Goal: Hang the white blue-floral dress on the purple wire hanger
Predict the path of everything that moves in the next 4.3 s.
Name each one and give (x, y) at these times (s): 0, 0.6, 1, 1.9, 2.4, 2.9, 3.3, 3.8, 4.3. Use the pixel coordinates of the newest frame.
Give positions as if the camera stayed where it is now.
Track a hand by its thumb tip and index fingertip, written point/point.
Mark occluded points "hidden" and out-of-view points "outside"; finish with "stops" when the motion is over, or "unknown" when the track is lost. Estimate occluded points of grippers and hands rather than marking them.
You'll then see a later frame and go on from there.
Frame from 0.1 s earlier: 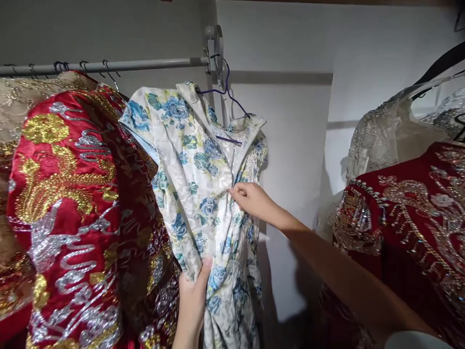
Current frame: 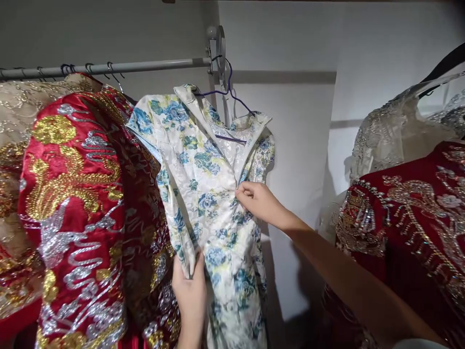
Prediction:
white blue-floral dress: (218, 218) (247, 210) (246, 211) (227, 217) (233, 204) (261, 269) (265, 284) (288, 226) (251, 219)
left hand: (206, 251)/(193, 247) (241, 205)/(245, 204) (241, 154)/(240, 150) (238, 107)/(233, 110) (124, 108)/(126, 105) (211, 169)/(206, 170) (259, 204)/(262, 196) (229, 196)/(216, 205) (185, 181)/(170, 182)
right hand: (236, 193)/(241, 202) (241, 119)/(245, 127) (242, 92)/(246, 104) (233, 102)/(242, 113) (242, 172)/(248, 179) (244, 203)/(251, 212) (260, 193)/(261, 193) (312, 118)/(314, 117) (258, 108)/(258, 109)

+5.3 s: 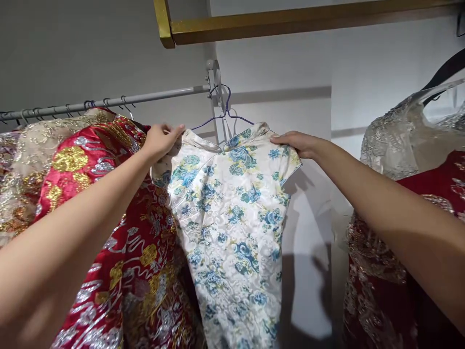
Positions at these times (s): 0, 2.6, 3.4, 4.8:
white blue-floral dress: (232, 233) (230, 234) (219, 239) (238, 241)
left hand: (187, 129)/(177, 134) (219, 230)/(209, 217) (209, 238)/(205, 228) (221, 112)/(219, 115)
right hand: (267, 136)/(273, 138) (236, 213)/(247, 224) (233, 216)/(240, 222) (228, 110)/(230, 113)

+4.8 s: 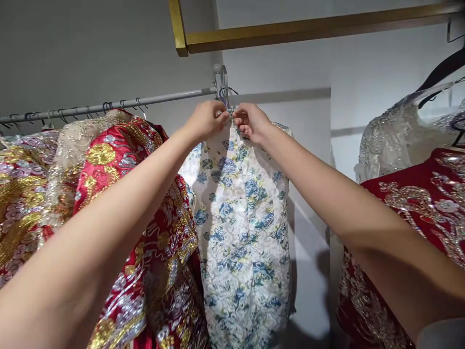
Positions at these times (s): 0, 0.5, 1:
white blue-floral dress: (243, 228) (234, 215) (259, 246)
left hand: (229, 114)/(226, 116) (162, 119)/(166, 129) (213, 170)/(210, 181)
right hand: (234, 111)/(236, 114) (244, 159)/(246, 165) (239, 193)/(247, 199)

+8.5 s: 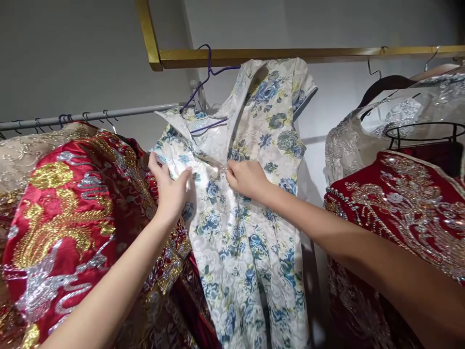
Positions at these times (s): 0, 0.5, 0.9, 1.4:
white blue-floral dress: (247, 213) (254, 218) (262, 207) (263, 207)
left hand: (198, 171)/(169, 151) (227, 185)/(225, 196) (235, 202)/(236, 206) (214, 131)/(215, 141)
right hand: (228, 172)/(231, 173) (224, 175)/(228, 178) (212, 105)/(218, 111) (216, 83)/(218, 90)

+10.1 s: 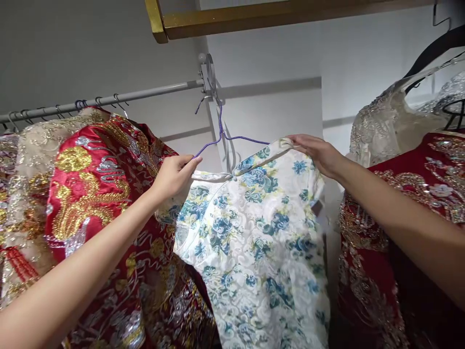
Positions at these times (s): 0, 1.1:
white blue-floral dress: (258, 252) (237, 215)
purple wire hanger: (222, 143) (228, 95)
left hand: (201, 159)/(194, 175) (176, 135)/(156, 114)
right hand: (297, 140)/(297, 140) (289, 104)/(288, 118)

